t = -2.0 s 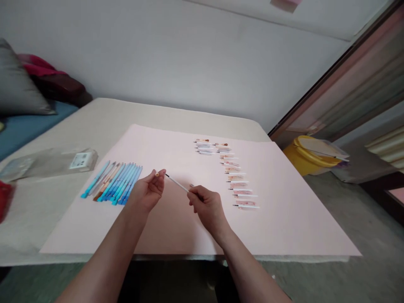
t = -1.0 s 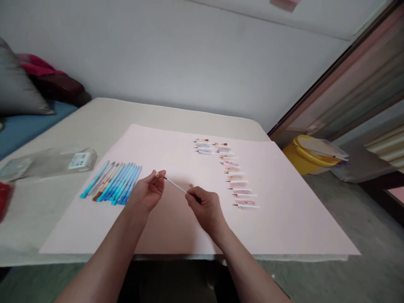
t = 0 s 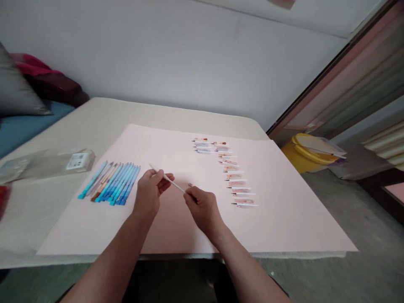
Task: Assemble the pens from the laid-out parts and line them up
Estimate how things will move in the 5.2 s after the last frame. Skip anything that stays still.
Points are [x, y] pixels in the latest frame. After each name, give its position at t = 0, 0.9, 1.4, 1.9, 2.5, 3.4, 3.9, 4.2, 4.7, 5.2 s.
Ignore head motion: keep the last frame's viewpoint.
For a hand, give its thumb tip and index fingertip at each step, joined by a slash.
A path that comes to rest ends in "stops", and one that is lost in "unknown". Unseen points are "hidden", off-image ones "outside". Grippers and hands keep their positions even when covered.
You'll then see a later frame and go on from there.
white pen refill: [177, 186] [186, 189] [181, 190] [170, 182] [173, 183] hidden hidden hidden hidden hidden
peach pen front section: [158, 172] [175, 175] [167, 182] [155, 176] [156, 177] [165, 177] [166, 175] [170, 171] [166, 175] [168, 175]
peach pen barrel with brown end: [190, 185] [190, 185] [190, 185] [193, 187] [184, 189] [184, 190] [181, 189] [179, 190] stops
left hand: [165, 170]/[163, 174] [185, 182]/[183, 184] [176, 182]/[173, 184] [163, 177]/[161, 178] [164, 175]/[162, 177] [174, 177]/[174, 180] [174, 177]/[176, 178] [175, 177]/[178, 176] [173, 175]/[174, 178] [172, 177]/[173, 175]
right hand: [188, 194]/[187, 201] [186, 190]/[189, 192] [198, 186]/[198, 188] [200, 190]/[198, 188] [191, 192]/[189, 193] [191, 194]/[188, 196] [187, 195]/[183, 197] [182, 196]/[180, 199] stops

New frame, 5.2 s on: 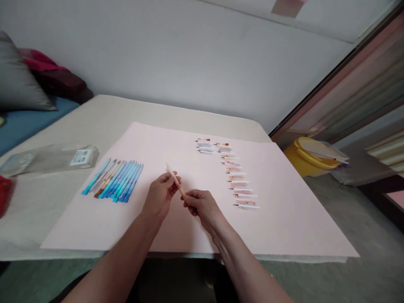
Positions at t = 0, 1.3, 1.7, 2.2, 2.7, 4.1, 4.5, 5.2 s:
peach pen front section: [172, 173] [170, 173] [169, 174] [169, 171] [165, 171] [147, 171] [143, 170] [140, 174]
peach pen barrel with brown end: [182, 192] [181, 192] [180, 191] [177, 191] [175, 190] hidden hidden [131, 193]
left hand: [176, 175]/[177, 174] [177, 176]/[173, 172] [176, 176]/[172, 171] [176, 176]/[174, 172] [171, 174]/[171, 172] [143, 174]/[141, 175] [140, 176]/[138, 178] [175, 189]/[170, 176]
right hand: [184, 197]/[182, 200] [183, 198]/[181, 202] [182, 198]/[181, 203] [182, 198]/[179, 200] [179, 205]/[177, 201] [181, 205]/[184, 209] [182, 204]/[185, 209] [191, 202]/[194, 203]

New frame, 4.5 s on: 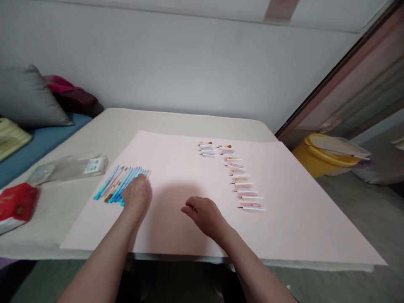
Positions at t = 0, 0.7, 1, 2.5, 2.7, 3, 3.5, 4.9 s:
white pen refill: hidden hidden hidden hidden hidden hidden [192, 174] [184, 189]
pale blue pen front section: hidden hidden hidden hidden hidden hidden [193, 179] [179, 182]
left hand: [145, 181]/[144, 183] [178, 192]/[173, 181] [178, 191]/[173, 181] [186, 184]/[186, 180] [184, 184]/[184, 180] [184, 186]/[185, 185] [175, 182]/[173, 181] [183, 182]/[184, 188]
right hand: [184, 207]/[188, 212] [193, 205]/[196, 206] [197, 212]/[200, 208] [213, 157]/[211, 154] [211, 156]/[210, 153] [208, 157]/[208, 154] [199, 180]/[199, 178] [192, 199]/[194, 205]

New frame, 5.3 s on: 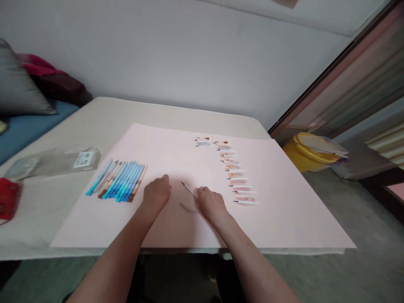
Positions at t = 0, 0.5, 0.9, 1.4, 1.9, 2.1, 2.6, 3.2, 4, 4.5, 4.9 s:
white pen refill: [189, 189] [195, 183] [199, 178] [192, 182] [188, 185] stops
left hand: [168, 185]/[168, 185] [192, 203]/[192, 199] [192, 202]/[193, 204] [175, 173]/[173, 168] [172, 172]/[171, 169] [171, 172]/[170, 169] [177, 173]/[175, 169] [181, 175]/[179, 171] stops
right hand: [199, 195]/[199, 196] [207, 192]/[206, 191] [213, 189]/[211, 191] [205, 193]/[204, 194] [200, 196]/[200, 197] [202, 196]/[201, 197] [201, 195]/[200, 195] stops

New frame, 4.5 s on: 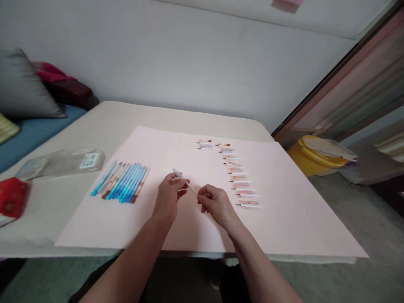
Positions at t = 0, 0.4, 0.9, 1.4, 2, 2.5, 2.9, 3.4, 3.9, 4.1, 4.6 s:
white pen refill: [193, 189] [192, 189] [193, 190] [186, 188] [158, 175] [168, 178] [176, 183] hidden hidden hidden hidden
pale blue pen front section: [178, 174] [177, 174] [181, 176] [174, 178] [144, 169] [151, 169] [159, 170] [167, 173] stops
pale lavender pen barrel: hidden hidden hidden hidden hidden [180, 195] [184, 192] [185, 189] [185, 187] stops
left hand: [185, 180]/[183, 177] [184, 179]/[182, 176] [188, 181]/[187, 179] [179, 178]/[177, 179] [149, 168]/[146, 168] [159, 169]/[155, 171] [168, 170]/[164, 173] [175, 173]/[174, 176] stops
right hand: [200, 197]/[199, 199] [200, 197]/[199, 198] [199, 196]/[199, 198] [192, 192]/[193, 196] [166, 211]/[165, 202] [189, 201]/[182, 198] [194, 200]/[189, 195] [194, 196]/[190, 192] [194, 193]/[191, 192] [193, 190]/[190, 189] [192, 191]/[186, 188]

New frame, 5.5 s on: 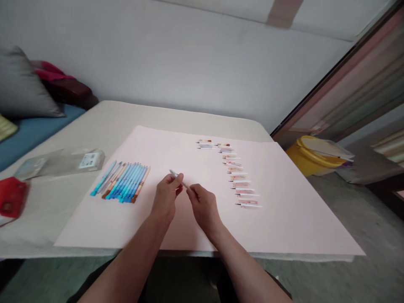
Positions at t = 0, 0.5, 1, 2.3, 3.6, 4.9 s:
left hand: [183, 175]/[181, 180] [182, 174]/[180, 175] [182, 176]/[179, 175] [181, 175]/[175, 172] [183, 176]/[176, 171] [174, 172]/[172, 174]
right hand: [190, 190]/[187, 194] [190, 190]/[189, 199] [190, 190]/[190, 200] [190, 189]/[188, 197] [190, 189]/[189, 198] [198, 187]/[187, 182]

